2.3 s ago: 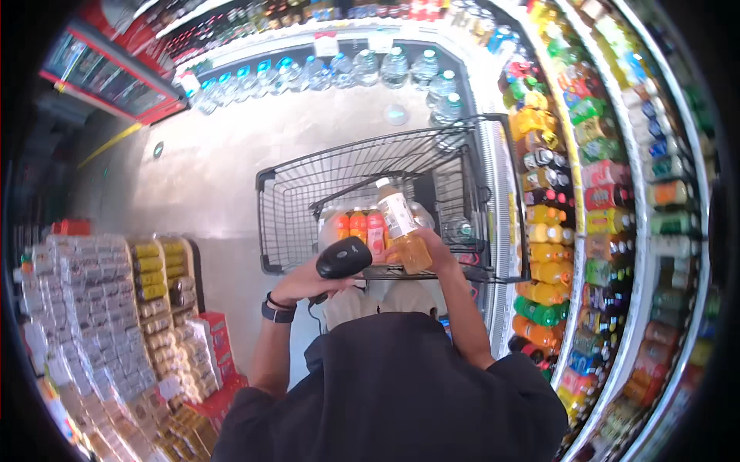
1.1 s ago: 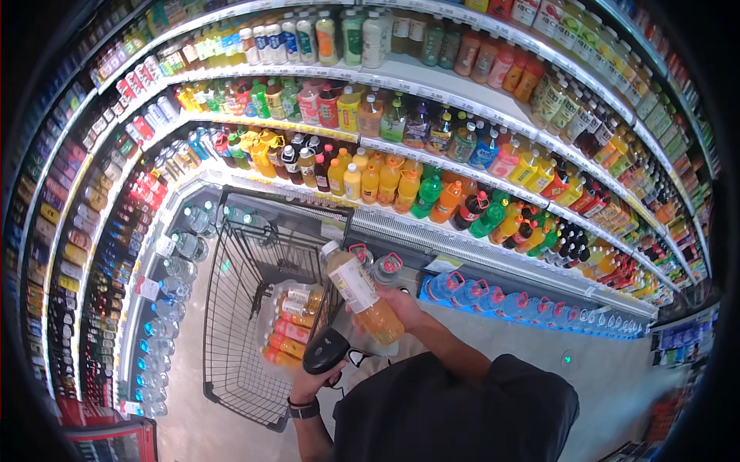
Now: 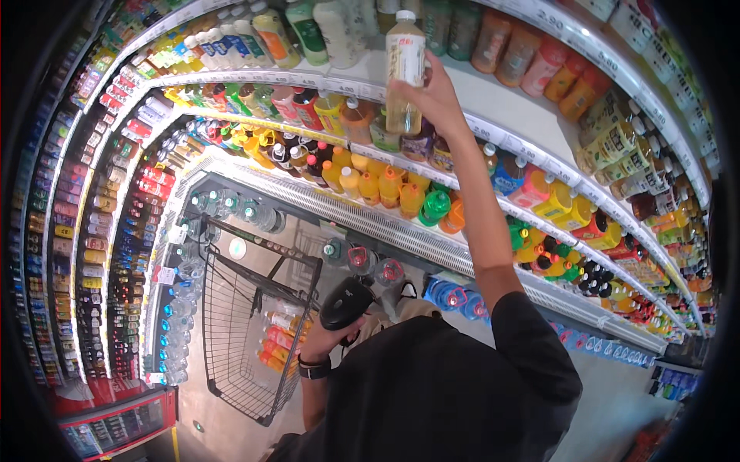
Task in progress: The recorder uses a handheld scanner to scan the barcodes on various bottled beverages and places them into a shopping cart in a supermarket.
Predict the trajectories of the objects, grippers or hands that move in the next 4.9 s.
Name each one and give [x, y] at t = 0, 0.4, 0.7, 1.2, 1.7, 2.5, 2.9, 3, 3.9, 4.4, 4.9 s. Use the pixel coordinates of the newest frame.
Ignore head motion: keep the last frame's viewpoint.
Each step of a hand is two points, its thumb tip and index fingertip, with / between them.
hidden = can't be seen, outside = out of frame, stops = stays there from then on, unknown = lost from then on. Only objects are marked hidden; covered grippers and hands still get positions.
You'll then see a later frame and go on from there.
black handheld barcode scanner: [346, 304] [321, 293] [302, 277] [296, 283] [312, 301] [321, 346] [268, 376] [262, 384] [240, 381] [257, 364] [277, 343]
yellow tea bottle with white label: [405, 72] [397, 20] [388, 10] [390, 9] [376, 17] stops
yellow tea bottle with white label: [287, 323] [287, 323] [287, 323] [287, 323] [287, 323] [287, 323] [287, 323] [287, 323] [273, 335] [281, 354] [292, 316]
left hand: [363, 323]/[362, 311] [338, 310]/[340, 298] [316, 293]/[319, 284] [309, 298]/[312, 288] [325, 317]/[324, 287] [339, 360]/[339, 350] [277, 385]/[276, 373] [271, 394]/[273, 386] [249, 390]/[252, 386] [263, 382]/[267, 370] [288, 360]/[286, 336]
right hand: [391, 87]/[417, 54] [382, 34]/[411, 16] [376, 30]/[410, 10] [387, 42]/[411, 17] [326, 204]/[319, 185] outside/[280, 459] [236, 343]/[236, 339] [268, 324]/[269, 319] [277, 332]/[281, 334] [304, 344]/[279, 339] [305, 328]/[307, 290]

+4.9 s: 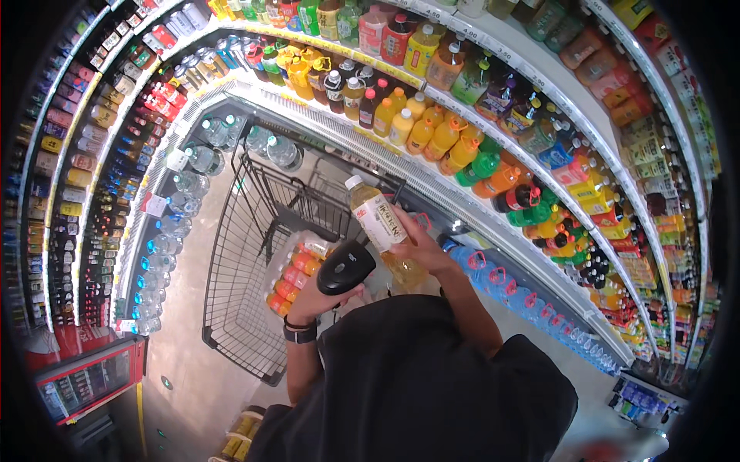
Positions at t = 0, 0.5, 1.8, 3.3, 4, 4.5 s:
black handheld barcode scanner: [346, 268] [414, 220] [396, 197] [405, 209] [433, 212] [439, 227]
yellow tea bottle with white label: [383, 231] [435, 186] [527, 7] stops
left hand: [359, 290]/[358, 261] [427, 237]/[419, 210] [410, 219]/[409, 207] [420, 228]/[418, 217] [446, 234]/[444, 222] [454, 246]/[448, 231]
right hand: [389, 249]/[387, 209] [434, 206]/[427, 178] [506, 20]/[526, 30] [489, 8]/[483, 5] [496, 15]/[487, 18] [501, 35]/[495, 41]

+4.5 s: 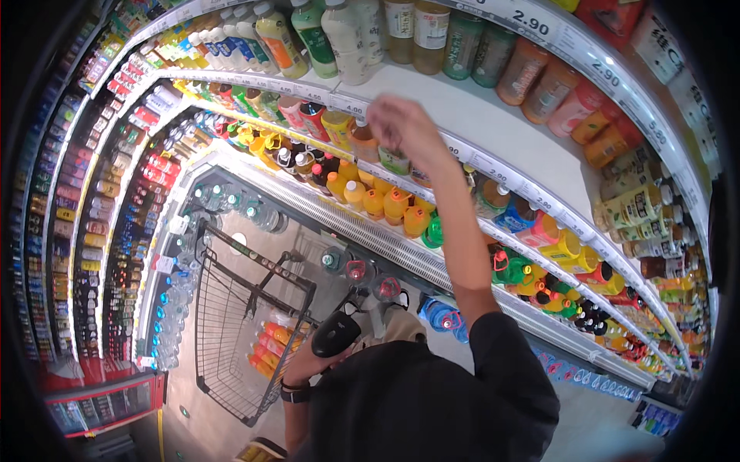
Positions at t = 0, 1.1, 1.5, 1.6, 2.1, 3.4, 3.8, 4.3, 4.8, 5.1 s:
black handheld barcode scanner: [335, 335] [248, 398] [252, 419] [256, 417] [250, 411] [310, 355] [303, 350] [301, 349] [306, 347] [314, 335]
yellow tea bottle with white label: hidden [265, 332] [294, 314] [294, 313] [294, 318] [345, 328] [347, 333] [340, 346] [352, 330] [410, 287]
left hand: [348, 354]/[347, 337] [256, 410]/[257, 396] [258, 422]/[262, 418] [262, 423]/[265, 419] [257, 418]/[259, 412] [321, 374]/[324, 363] [315, 371]/[317, 353] [306, 373]/[310, 355] [307, 369]/[316, 350] [314, 359]/[323, 346]
right hand: [375, 110]/[369, 123] [274, 334]/[278, 336] [301, 324]/[304, 311] [301, 324]/[302, 309] [296, 332]/[301, 311] [358, 324]/[336, 321] [369, 323]/[333, 326] [362, 342]/[336, 333] [354, 338]/[374, 308] [405, 293]/[427, 266]

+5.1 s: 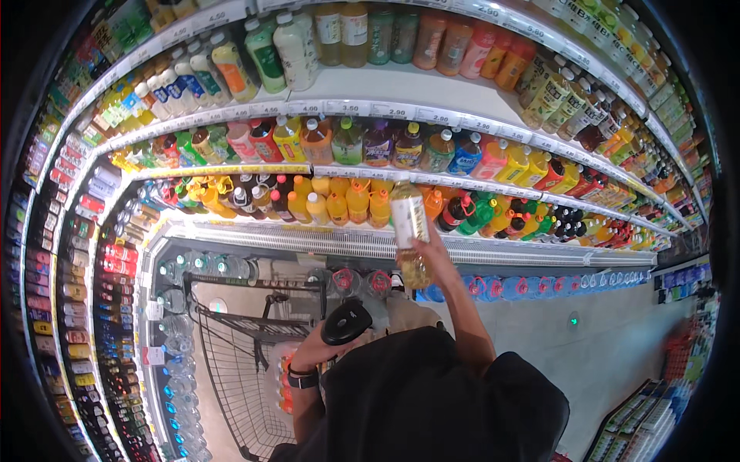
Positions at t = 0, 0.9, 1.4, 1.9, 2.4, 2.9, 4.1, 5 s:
black handheld barcode scanner: [346, 322] [342, 296] [345, 291] [339, 319] [321, 355] [355, 363] outside [295, 459]
yellow tea bottle with white label: [412, 230] [329, 45] [320, 46] stops
left hand: [358, 345]/[359, 329] [363, 305]/[355, 295] [365, 299]/[361, 294] [358, 331]/[354, 322] [339, 367]/[335, 355] [372, 381]/[371, 368] outside outside/[305, 458]
right hand: [409, 241]/[414, 216] [317, 65]/[340, 43] [324, 73]/[338, 56] [317, 70]/[340, 57] [337, 124]/[347, 108] [392, 322]/[389, 311] [302, 395]/[301, 391] [307, 403]/[313, 388]

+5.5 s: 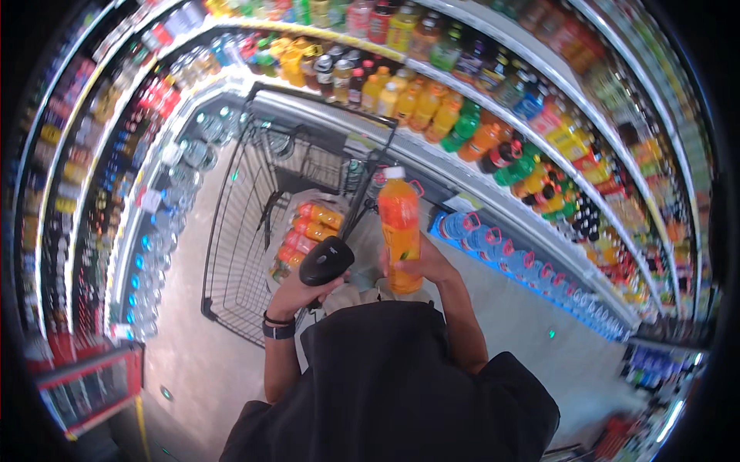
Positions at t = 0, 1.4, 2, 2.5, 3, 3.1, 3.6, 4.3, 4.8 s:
black handheld barcode scanner: [326, 262] [430, 166] [415, 159] [420, 131] [454, 113] [455, 115] [474, 125] [459, 148] [405, 241]
orange juice bottle: [400, 230] [474, 175] [455, 153] [567, 81] [573, 56] [575, 54] [573, 52] stops
left hand: [341, 282]/[342, 271] [437, 192]/[441, 184] [420, 181]/[428, 171] [429, 150]/[432, 143] [465, 129]/[462, 131] [467, 132]/[463, 133] [483, 139]/[480, 136] [479, 162]/[468, 152] [430, 245]/[419, 237]
right hand: [396, 265]/[383, 234] [468, 186]/[471, 175] [446, 161]/[454, 152] [555, 85]/[559, 81] [561, 56]/[574, 60] [561, 54]/[575, 60] [562, 61]/[571, 66] [498, 89]/[497, 82] [389, 184]/[381, 181]

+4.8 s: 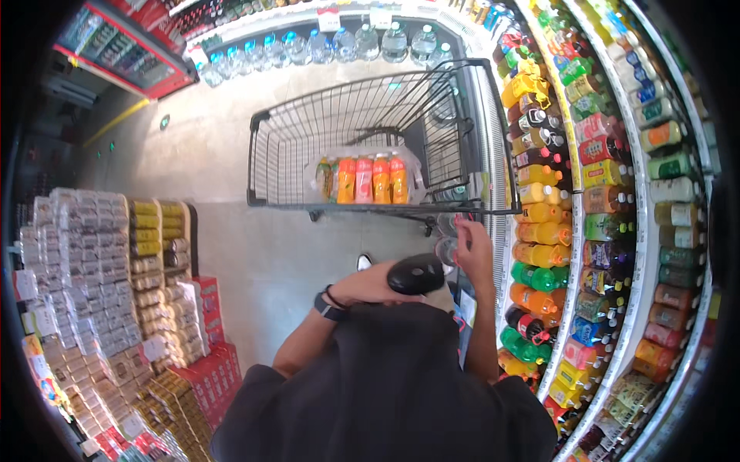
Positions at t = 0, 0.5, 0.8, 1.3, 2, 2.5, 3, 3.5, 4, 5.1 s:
black handheld barcode scanner: [415, 275] [315, 259] [289, 249] [297, 196] [333, 223] [394, 280] [467, 307] [503, 271] [515, 246] [553, 272]
orange juice bottle: [346, 180] [346, 180] [351, 192] [354, 182] [415, 243] [429, 312] [493, 336] [515, 312] [592, 360] [643, 375]
left hand: [421, 300]/[425, 286] [328, 277]/[332, 267] [307, 261]/[308, 255] [309, 210]/[312, 205] [322, 249]/[334, 243] [376, 303]/[389, 298] [455, 329]/[462, 321] [489, 290]/[496, 288] [498, 259]/[504, 265] [542, 289]/[539, 286]
right hand: [462, 234]/[462, 225] [356, 185]/[358, 179] [342, 209]/[360, 209] [349, 185]/[352, 190] [430, 271]/[405, 236] [409, 313]/[431, 305] [479, 339]/[481, 323] [506, 323]/[495, 298] [582, 352]/[587, 362] [630, 356]/[636, 371]

